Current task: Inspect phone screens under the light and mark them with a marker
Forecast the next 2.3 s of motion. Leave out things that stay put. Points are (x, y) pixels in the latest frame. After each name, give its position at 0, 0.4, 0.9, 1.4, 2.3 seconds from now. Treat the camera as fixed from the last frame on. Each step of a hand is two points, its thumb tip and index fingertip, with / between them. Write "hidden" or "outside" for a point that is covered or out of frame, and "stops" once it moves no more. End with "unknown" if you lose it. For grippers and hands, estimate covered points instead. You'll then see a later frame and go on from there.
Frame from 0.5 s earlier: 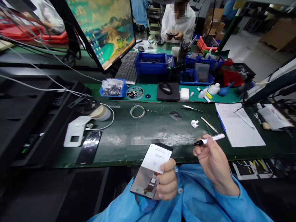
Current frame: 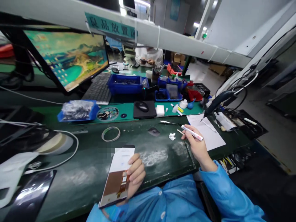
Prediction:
phone screen panel with white and copper back: (118, 176) (136, 143) (135, 143) (136, 143) hidden
white marker pen with black tip: (192, 133) (173, 103) (169, 102) stops
left hand: (134, 162)/(126, 165) (144, 137)/(139, 138) (142, 137)/(139, 138) (142, 136)/(139, 138) unknown
right hand: (185, 129)/(182, 126) (170, 103)/(170, 104) (167, 102)/(167, 102) (165, 104)/(167, 105) (162, 147)/(160, 145)

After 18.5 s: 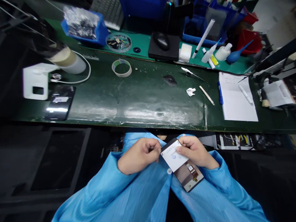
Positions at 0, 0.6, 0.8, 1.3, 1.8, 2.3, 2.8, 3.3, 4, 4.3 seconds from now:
left hand: (163, 152)/(157, 158) (161, 155)/(157, 159) (161, 156)/(157, 160) (160, 157)/(159, 160) (161, 155)/(159, 160) (161, 157)/(160, 160) (161, 157)/(158, 159) (164, 152)/(161, 159) stops
right hand: (174, 149)/(178, 153) (174, 149)/(178, 153) (174, 150)/(178, 155) (174, 149)/(178, 154) (175, 149)/(180, 154) (174, 151)/(180, 155) (176, 150)/(180, 156) (177, 148)/(183, 153) stops

